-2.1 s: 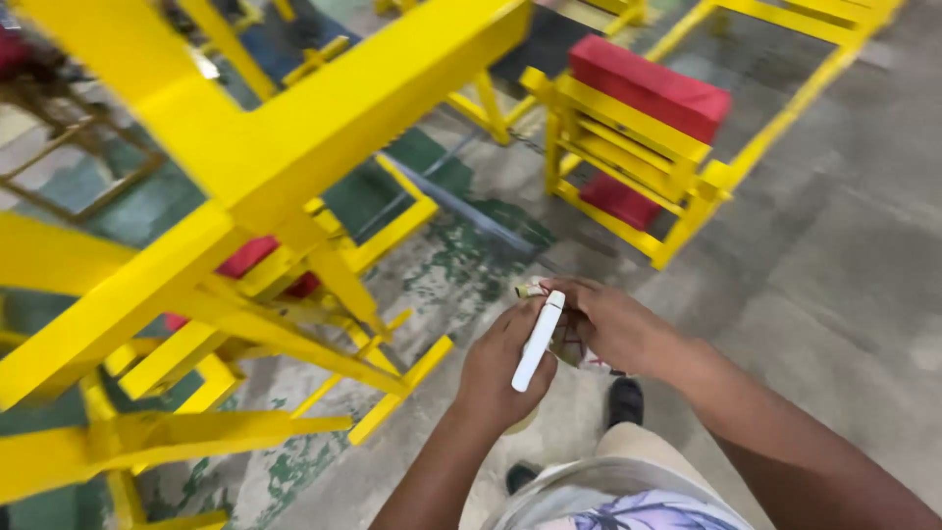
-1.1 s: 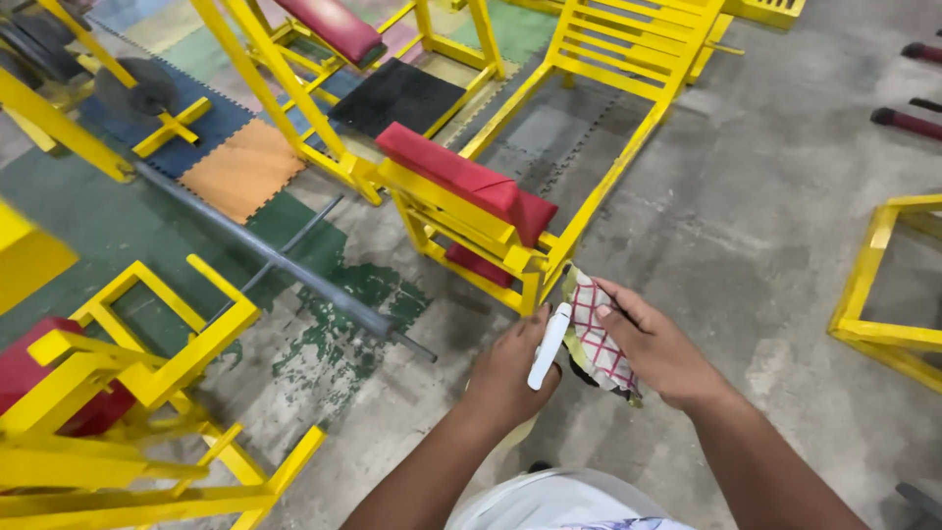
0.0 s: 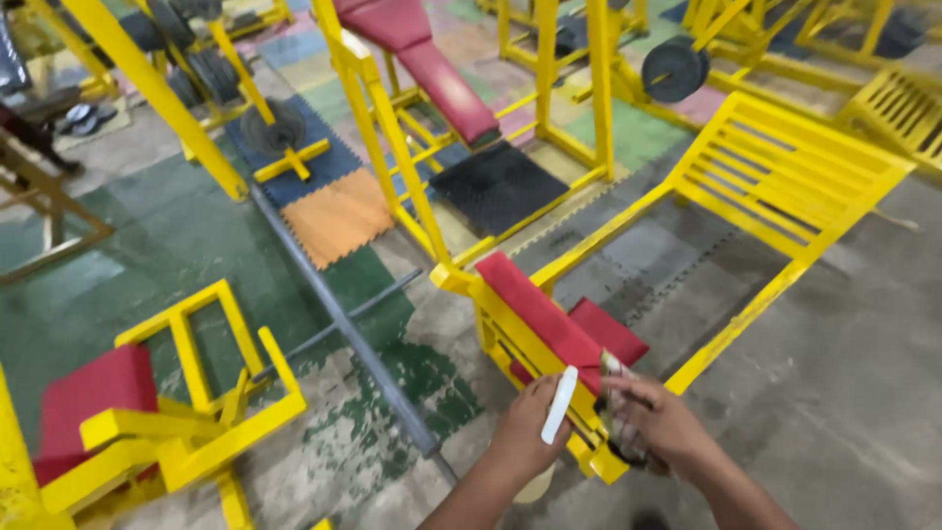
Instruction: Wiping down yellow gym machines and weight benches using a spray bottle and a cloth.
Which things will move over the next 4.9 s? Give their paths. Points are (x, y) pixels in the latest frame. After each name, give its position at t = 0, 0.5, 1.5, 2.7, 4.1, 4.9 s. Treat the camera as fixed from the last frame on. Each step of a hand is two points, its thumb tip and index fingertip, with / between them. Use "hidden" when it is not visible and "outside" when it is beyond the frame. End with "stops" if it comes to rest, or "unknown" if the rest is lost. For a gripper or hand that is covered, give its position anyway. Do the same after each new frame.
spray bottle with white trigger head: (549, 431) (556, 401) (571, 418) (560, 451) (581, 402) (546, 376)
white checked cloth with green trim: (620, 408) (634, 332) (547, 381) (574, 382) (608, 382) (592, 396)
large red pivoting pad: (542, 321) (542, 321) (556, 295) (576, 327) (576, 302) (564, 297)
left hand: (563, 422)/(560, 373) (564, 389)/(540, 353) (572, 407)/(535, 389) (574, 458)/(536, 424) (583, 395)/(547, 375) (553, 364)/(523, 353)
right hand: (620, 405)/(604, 389) (619, 323)/(618, 315) (571, 390)/(542, 385) (590, 405)/(557, 406) (626, 395)/(594, 396) (611, 407)/(589, 410)

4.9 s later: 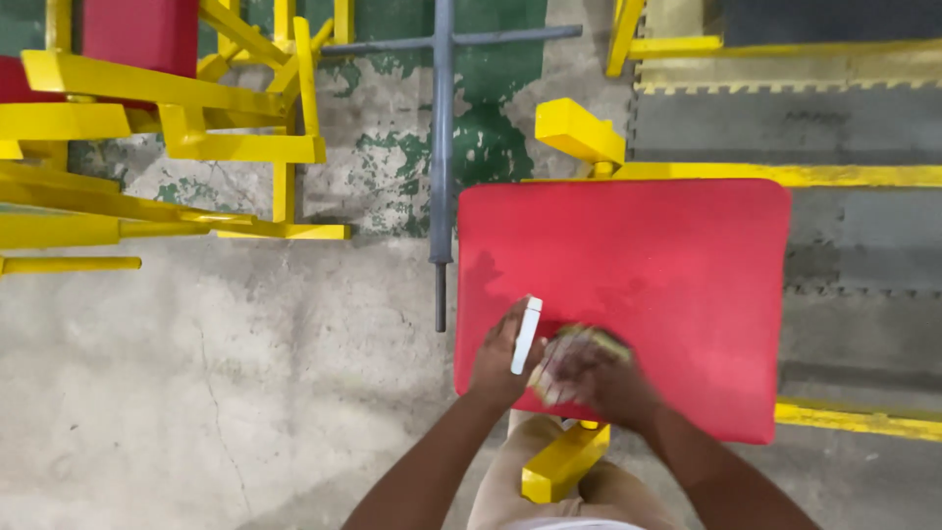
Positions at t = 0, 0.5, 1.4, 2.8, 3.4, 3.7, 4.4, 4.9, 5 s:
spray bottle with white trigger head: (523, 347) (536, 348) (500, 352) (539, 348) (546, 343) (549, 372) (466, 424) (454, 424) (451, 425)
white checked cloth with green trim: (577, 364) (624, 209) (550, 288) (632, 418) (688, 312) (621, 397) (632, 349) (528, 365) (507, 363)
large red pivoting pad: (623, 305) (620, 285) (619, 275) (643, 297) (656, 298) (653, 289) (630, 283) (619, 274) (616, 275)
left hand: (543, 341)/(526, 298) (554, 354)/(553, 308) (511, 345)/(504, 329) (542, 342)/(541, 318) (560, 351)/(543, 301) (553, 382)/(556, 332) (474, 421)/(465, 394) (460, 426)/(449, 387) (459, 427)/(449, 389)
right hand: (581, 391)/(561, 371) (586, 219)/(604, 185) (541, 307)/(536, 284) (641, 449)/(612, 426) (656, 334)/(660, 309) (614, 425)/(604, 412) (618, 385)/(609, 351) (521, 406)/(502, 391) (513, 398)/(507, 391)

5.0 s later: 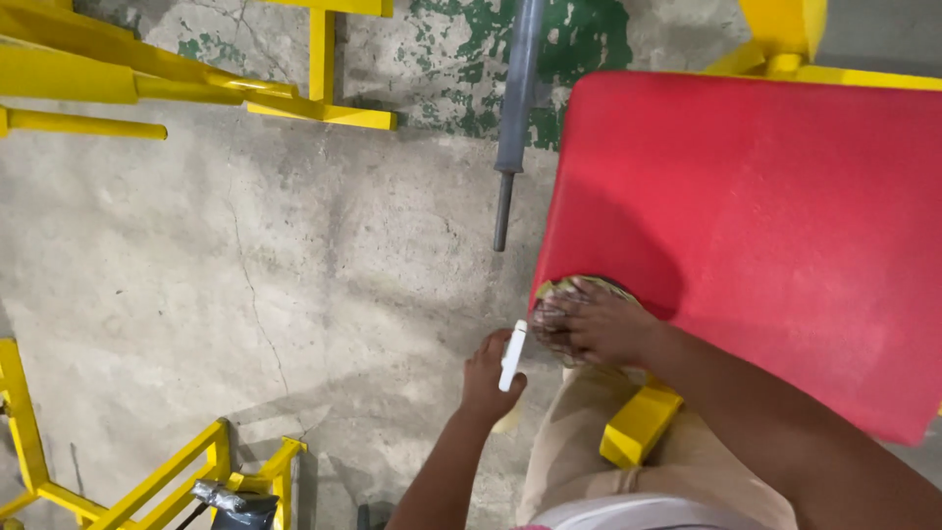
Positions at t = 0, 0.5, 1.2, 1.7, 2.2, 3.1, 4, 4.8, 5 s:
spray bottle with white trigger head: (509, 372) (521, 368) (537, 371) (632, 335) (719, 319) (711, 329) (678, 315) (506, 307) (492, 293)
white checked cloth with green trim: (580, 317) (606, 135) (803, 171) (728, 331) (840, 420) (742, 195) (808, 353) (772, 307) (807, 288)
large red pivoting pad: (748, 241) (713, 236) (789, 266) (893, 305) (930, 299) (939, 290) (891, 298) (804, 291) (765, 291)
left hand: (517, 376)/(511, 334) (525, 376)/(524, 326) (546, 372)/(543, 320) (653, 335)/(634, 287) (730, 321)/(730, 273) (716, 338)/(719, 292) (692, 327)/(681, 276) (515, 296)/(471, 261) (500, 289)/(448, 250)
right hand: (582, 357)/(574, 346) (569, 162)/(575, 106) (742, 180)/(786, 132) (728, 363)/(704, 335) (789, 425)/(827, 401) (711, 222)/(713, 180) (788, 378)/(783, 345) (739, 325)/(747, 293) (782, 296)/(796, 269)

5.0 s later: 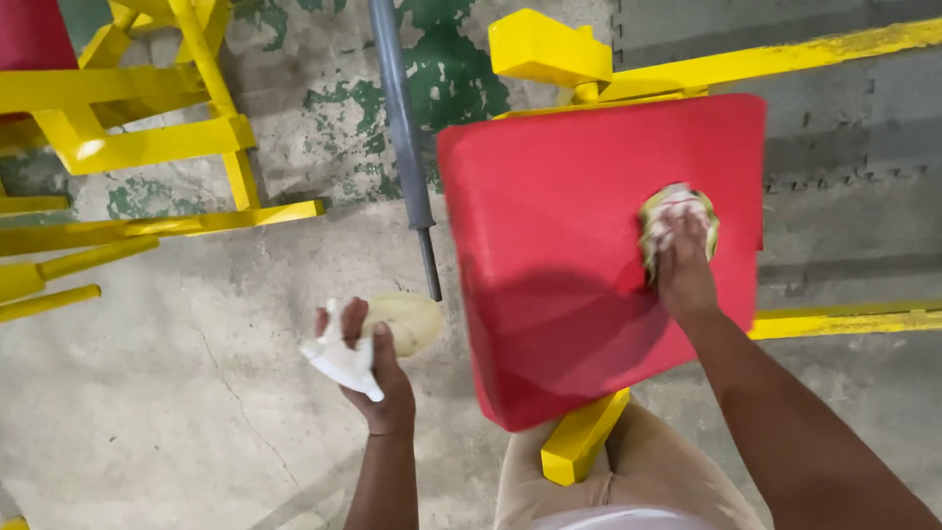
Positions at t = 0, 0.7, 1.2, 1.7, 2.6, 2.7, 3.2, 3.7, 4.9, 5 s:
spray bottle with white trigger head: (377, 336) (456, 344) (466, 364) (469, 388) (494, 375) (492, 377) (485, 367) (480, 363) (507, 432) (501, 444)
white checked cloth with green trim: (677, 230) (613, 284) (587, 95) (559, 311) (572, 355) (569, 334) (570, 55) (537, 159) (526, 313) (532, 321)
large red pivoting pad: (603, 250) (575, 295) stops
left hand: (382, 329)/(322, 311) (474, 343)/(430, 304) (488, 358)/(449, 320) (485, 381)/(470, 323) (500, 376)/(497, 322) (501, 379)/(493, 320) (492, 367)/(488, 309) (491, 355)/(480, 297) (512, 430)/(508, 372) (516, 440)/(507, 378)
right hand: (659, 244)/(662, 216) (653, 332)/(632, 296) (563, 123)/(566, 50) (561, 358)/(546, 314) (568, 406)/(544, 367) (558, 384)/(535, 342) (533, 79)/(536, 27) (523, 217)/(519, 156) (534, 377)/(517, 329) (536, 384)/(520, 336)

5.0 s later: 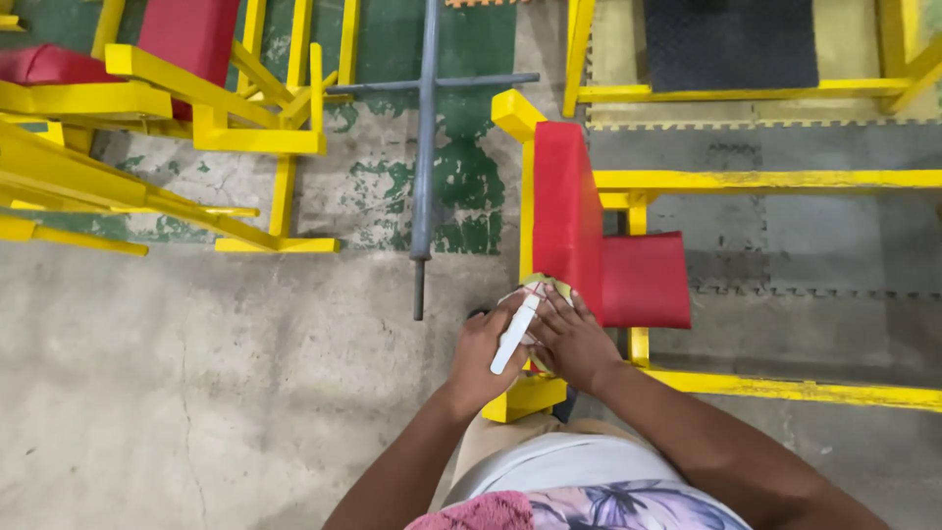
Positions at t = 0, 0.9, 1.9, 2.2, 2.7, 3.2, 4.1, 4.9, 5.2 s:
spray bottle with white trigger head: (512, 346) (491, 305) (490, 279) (487, 289) (481, 311) (483, 300) (505, 261) (513, 266) (526, 279)
white checked cloth with green trim: (540, 302) (561, 282) (604, 167) (590, 249) (568, 327) (539, 339) (580, 273) (583, 264) (568, 324)
left hand: (523, 345)/(525, 296) (496, 308)/(508, 258) (497, 286)/(518, 245) (493, 293)/(512, 254) (484, 315)/(506, 272) (485, 302)/(506, 262) (506, 271)/(534, 230) (514, 275)/(540, 245) (526, 286)/(546, 264)
right hand: (535, 352)/(529, 314) (542, 314)/(543, 276) (578, 197)/(607, 159) (566, 281)/(580, 242) (556, 371)/(544, 342) (534, 356)/(542, 329) (563, 296)/(577, 267) (566, 280)/(573, 245) (556, 354)/(554, 317)

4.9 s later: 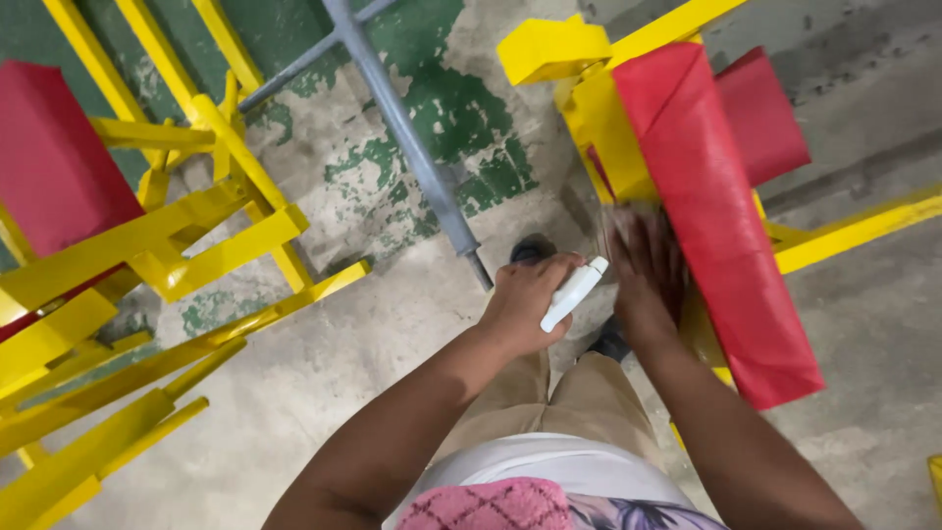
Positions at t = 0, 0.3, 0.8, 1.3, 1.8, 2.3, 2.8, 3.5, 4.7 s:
spray bottle with white trigger head: (562, 303) (581, 298) (579, 288) (543, 306) (559, 320) (582, 345) (608, 390) (640, 411) (655, 473)
white checked cloth with green trim: (636, 238) (648, 307) (653, 311) (593, 129) (631, 228) (649, 321) (636, 367) (661, 365) (671, 336)
left hand: (568, 313)/(581, 260) (584, 307)/(594, 267) (585, 293)/(590, 254) (543, 310)/(551, 263) (562, 326)/(574, 277) (584, 352)/(600, 304) (610, 397)/(623, 346) (644, 410)/(659, 360) (663, 470)/(678, 423)
right hand: (624, 267)/(613, 221) (651, 347)/(627, 306) (650, 341)/(653, 301) (579, 172)/(588, 112) (632, 260)/(621, 217) (642, 355)/(642, 318) (667, 383)/(644, 351) (654, 399)/(655, 364) (672, 361)/(675, 337)

